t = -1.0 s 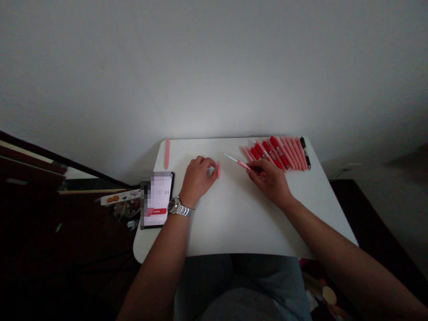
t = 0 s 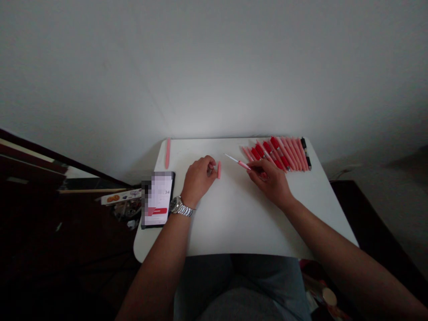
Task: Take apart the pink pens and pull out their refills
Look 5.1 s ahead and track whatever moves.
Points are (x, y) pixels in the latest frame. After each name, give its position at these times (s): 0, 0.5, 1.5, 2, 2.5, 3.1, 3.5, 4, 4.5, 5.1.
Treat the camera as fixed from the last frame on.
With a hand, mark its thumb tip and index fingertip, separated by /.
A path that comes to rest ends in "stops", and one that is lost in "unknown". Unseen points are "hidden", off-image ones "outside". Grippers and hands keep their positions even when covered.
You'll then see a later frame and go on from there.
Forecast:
left hand: (214, 172)/(216, 167) (215, 165)/(216, 160) (216, 160)/(214, 156) (218, 160)/(214, 157) (223, 162)/(219, 158) (225, 163)/(222, 162) (225, 164)/(223, 162) (215, 157)/(215, 159) (220, 165)/(216, 164) (223, 167)/(218, 168)

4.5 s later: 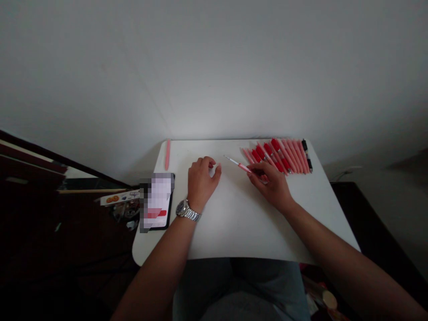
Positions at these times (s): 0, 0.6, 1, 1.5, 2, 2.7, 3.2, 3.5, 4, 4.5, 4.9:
pink pen tip section: (219, 169) (221, 169) (219, 167) (217, 162) (216, 161) (210, 159) (206, 158) (206, 158) (209, 159) (217, 161) (222, 163)
left hand: (221, 167)/(217, 166) (224, 169)/(219, 170) (220, 168)/(219, 170) (220, 162)/(219, 166) (221, 160)/(219, 165) (211, 157)/(208, 158) (201, 154)/(203, 158) (201, 154)/(203, 157) (204, 154)/(205, 157) (212, 157)/(213, 158) (222, 163)/(219, 162)

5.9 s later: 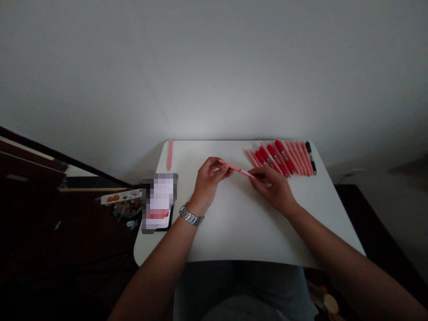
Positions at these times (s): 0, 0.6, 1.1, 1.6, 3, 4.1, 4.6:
left hand: (229, 166)/(224, 165) (229, 166)/(225, 165) (236, 171)/(235, 169) (234, 168)/(232, 168) (230, 165)/(228, 164) stops

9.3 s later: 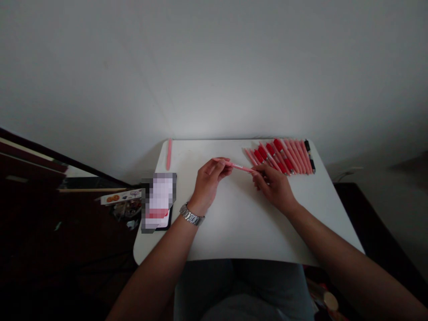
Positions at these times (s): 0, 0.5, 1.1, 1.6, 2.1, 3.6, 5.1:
pink pen tip section: (225, 162) (223, 162) (224, 162) (225, 162) (226, 162) (232, 166) (233, 168)
left hand: (225, 161)/(229, 162) (224, 161)/(227, 164) (226, 162)/(228, 162) (226, 163)/(230, 162) (225, 162)/(228, 161) (229, 165)/(238, 161) (230, 165)/(237, 165)
right hand: (253, 174)/(251, 174) (250, 178)/(250, 172) (251, 176)/(250, 172) (255, 175)/(250, 178) (249, 177)/(250, 173) (248, 180)/(246, 177) (248, 181)/(245, 181)

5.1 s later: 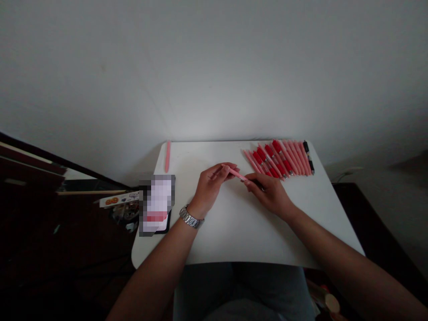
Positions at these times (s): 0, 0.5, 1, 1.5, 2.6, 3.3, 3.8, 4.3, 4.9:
pink pen barrel with refill: (247, 180) (247, 180) (247, 177) (248, 175) (255, 177) (258, 172) (256, 172) (255, 173) (252, 175)
pink pen tip section: (231, 170) (231, 170) (228, 168) (228, 169) (238, 182) (246, 185) (248, 198) stops
left hand: (229, 168)/(236, 167) (228, 167)/(236, 166) (223, 164)/(230, 162) (225, 167)/(230, 164) (242, 184)/(244, 182) (247, 188)/(247, 184) (251, 192)/(245, 183) (252, 195)/(248, 167) (252, 196)/(248, 165)
right hand: (246, 184)/(243, 183) (246, 183)/(244, 181) (247, 182)/(245, 176) (252, 178)/(248, 174) (253, 179)/(252, 176) (256, 172)/(254, 172) (256, 171)/(251, 173) (255, 173)/(251, 172) (253, 175)/(254, 162)

